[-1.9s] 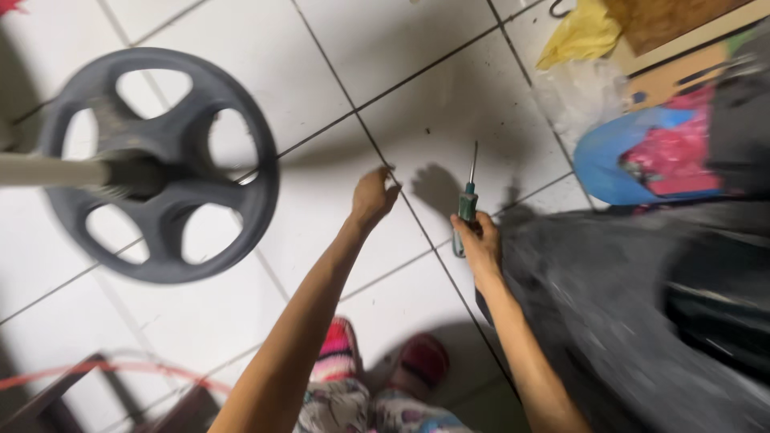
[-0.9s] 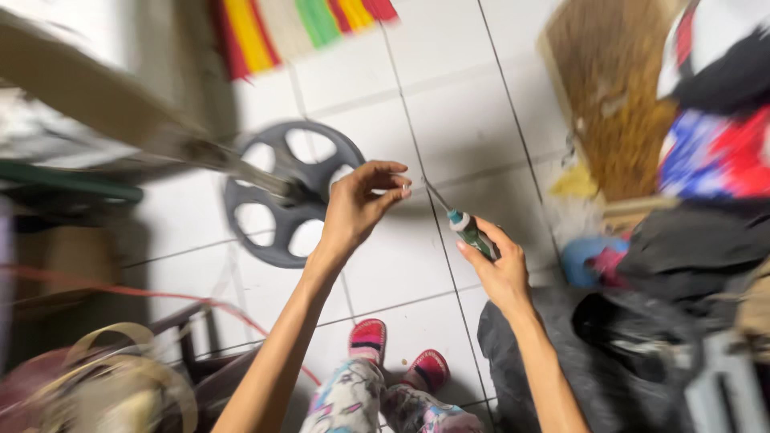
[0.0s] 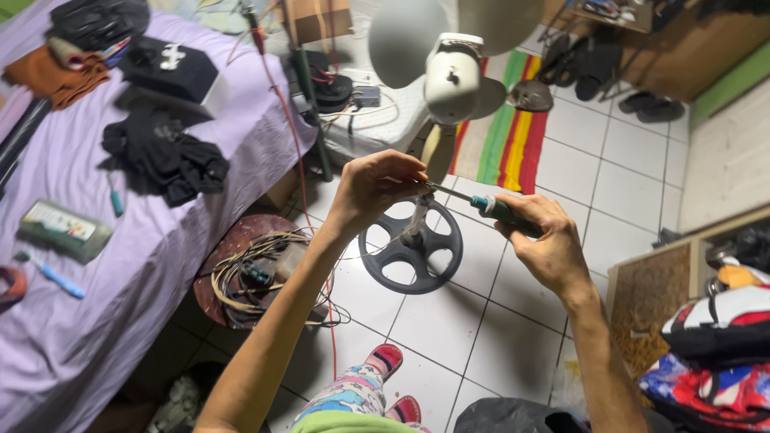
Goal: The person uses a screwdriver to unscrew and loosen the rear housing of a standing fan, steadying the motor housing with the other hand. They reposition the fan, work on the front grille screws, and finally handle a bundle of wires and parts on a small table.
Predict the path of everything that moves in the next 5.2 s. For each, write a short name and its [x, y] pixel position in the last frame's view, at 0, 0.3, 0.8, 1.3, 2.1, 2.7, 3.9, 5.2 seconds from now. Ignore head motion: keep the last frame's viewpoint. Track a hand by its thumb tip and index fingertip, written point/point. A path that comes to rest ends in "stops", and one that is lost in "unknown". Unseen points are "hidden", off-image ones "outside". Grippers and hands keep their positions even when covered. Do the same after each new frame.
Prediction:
green-handled screwdriver: [488, 207] [474, 196] [453, 188] [465, 186] [445, 161] [411, 141] [403, 147] [404, 149]
small metal screw: [428, 184] [405, 185] [383, 189] [402, 174] [382, 154] [366, 163] [356, 165] [351, 163]
left hand: [421, 188]/[422, 168] [401, 187]/[404, 170] [380, 193]/[381, 178] [390, 176]/[394, 159] [372, 152]/[376, 142] [358, 162]/[358, 154] [346, 164]/[346, 157] [343, 161]/[341, 154]
right hand: [506, 229]/[494, 195] [496, 217]/[482, 186] [479, 201]/[459, 177] [492, 204]/[488, 180] [466, 179]/[485, 133] [439, 120]/[452, 107] [438, 116]/[456, 144] [441, 134]/[450, 142]

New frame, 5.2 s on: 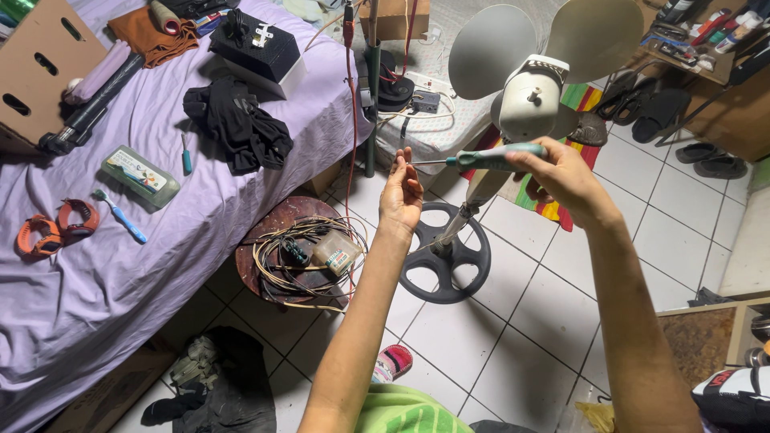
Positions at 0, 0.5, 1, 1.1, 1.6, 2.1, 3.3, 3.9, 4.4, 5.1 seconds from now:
green-handled screwdriver: [469, 159] [467, 156] [467, 154] [468, 154] [468, 154] [469, 155] [538, 200] [514, 204] [513, 199] [516, 181]
small metal screw: [408, 164] [406, 161] [408, 160] [409, 160] [409, 159] [413, 157] [505, 164] [512, 162] hidden hidden
left hand: [399, 160]/[399, 153] [400, 157]/[399, 150] [401, 156]/[401, 149] [402, 156]/[402, 149] [401, 155]/[401, 148] [406, 153]/[406, 146] [503, 156]/[507, 151] [509, 159]/[516, 159] [508, 147]/[484, 153] [540, 116]/[501, 88]
right hand: [511, 151]/[516, 160] [512, 137]/[509, 136] [510, 162]/[510, 113] [502, 146]/[516, 104] [495, 168]/[514, 107] [495, 169]/[514, 109] [552, 215]/[568, 216] [526, 220]/[516, 227] [524, 214]/[512, 222] [497, 195]/[529, 197]

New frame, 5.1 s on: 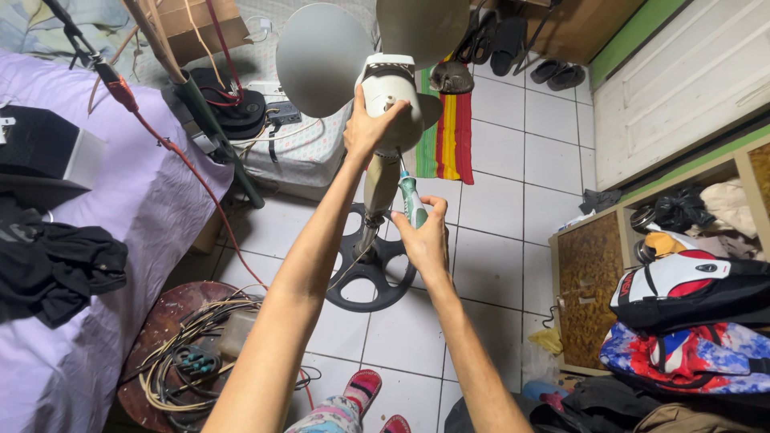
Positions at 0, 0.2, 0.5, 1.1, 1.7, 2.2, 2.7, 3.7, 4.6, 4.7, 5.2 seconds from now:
left hand: [406, 106]/[356, 82] [403, 107]/[356, 82] [404, 106]/[354, 72] [404, 114]/[363, 52] [395, 142]/[363, 58] [397, 136]/[362, 52] [398, 132]/[361, 49] [395, 127]/[366, 49] [403, 131]/[371, 49] stops
right hand: [395, 210]/[426, 199] [396, 208]/[416, 206] [402, 200]/[405, 207] [408, 204]/[409, 211] [416, 210]/[414, 219] [400, 217]/[425, 207] [428, 193]/[414, 201] [417, 205]/[425, 203] [407, 202]/[442, 186] [412, 205]/[432, 204] [414, 197]/[429, 195]

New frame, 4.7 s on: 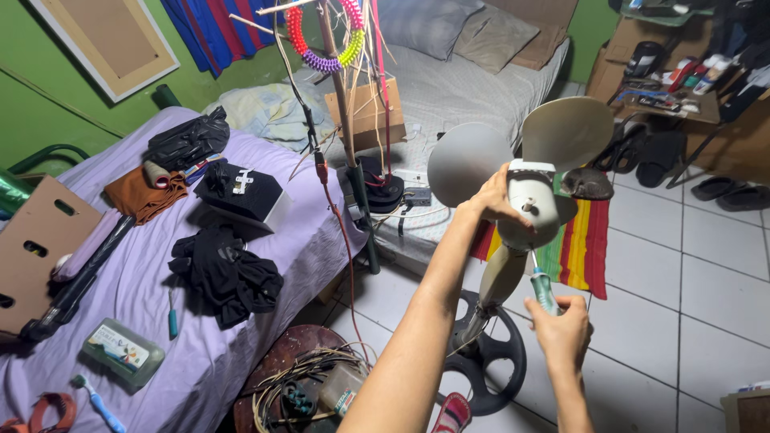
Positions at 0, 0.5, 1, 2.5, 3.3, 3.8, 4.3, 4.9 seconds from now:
right hand: [531, 304]/[555, 307] [535, 295]/[553, 297] [536, 307]/[561, 303] [534, 306]/[557, 300] [544, 306]/[546, 310] [530, 304]/[557, 303] [550, 299]/[531, 291] [539, 305]/[557, 297]

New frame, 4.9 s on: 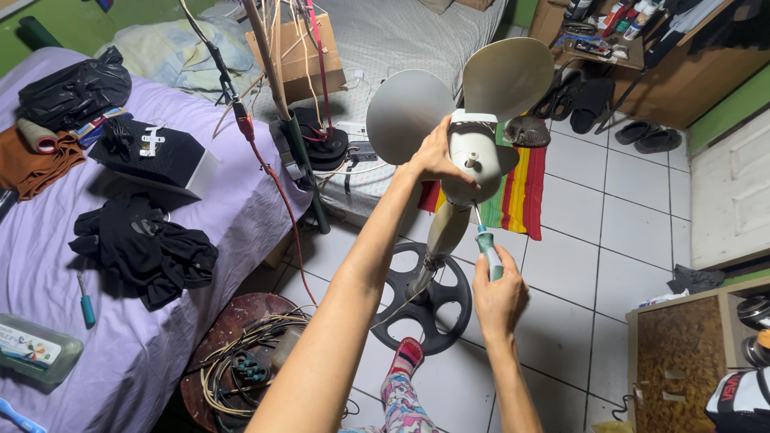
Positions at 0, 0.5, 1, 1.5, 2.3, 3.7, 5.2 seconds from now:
green-handled screwdriver: [485, 242] [486, 239] [488, 243] [482, 239] [477, 241] [475, 255] [393, 253]
left hand: [475, 184]/[451, 107] [476, 185]/[455, 106] [478, 181]/[457, 103] [476, 180]/[453, 102] [472, 184]/[445, 106] [423, 173]/[466, 187] [388, 183]/[399, 185]
right hand: [482, 254]/[498, 246] [480, 259]/[503, 253] [521, 244]/[494, 260] [493, 246]/[471, 247] [478, 250]/[473, 259] [484, 262]/[474, 267] [436, 203]/[490, 173]

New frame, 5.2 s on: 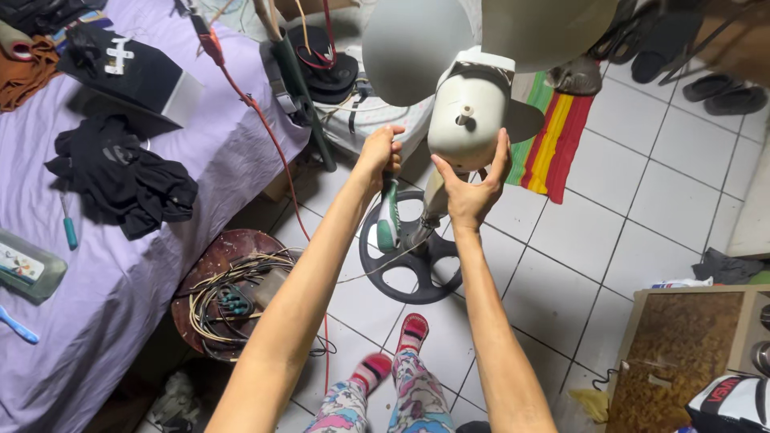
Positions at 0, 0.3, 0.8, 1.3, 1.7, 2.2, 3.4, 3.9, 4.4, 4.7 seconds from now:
green-handled screwdriver: [389, 204] [405, 209] [404, 225] [405, 261] [393, 238] [369, 262] [392, 319] [449, 311] [449, 309] [437, 278]
white standing fan with black base: [467, 132] [460, 133] [461, 133] [463, 131] [463, 131] [464, 145] [349, 240] [358, 307] [356, 322] [345, 335]
left hand: [391, 126]/[405, 130] [407, 127]/[421, 132] [408, 144]/[424, 149] [419, 180]/[428, 193] [382, 168]/[392, 176] [364, 183]/[374, 191] [315, 292]/[328, 292] [374, 330]/[384, 319] [385, 326]/[389, 318] [373, 322]/[380, 305]
right hand: [434, 158]/[503, 129] [426, 163]/[496, 132] [431, 155]/[506, 121] [465, 193]/[488, 181] [476, 212]/[483, 205] [427, 180]/[442, 160] [377, 262]/[345, 256] [381, 314]/[358, 334] [380, 314]/[359, 331] [371, 314]/[339, 317]

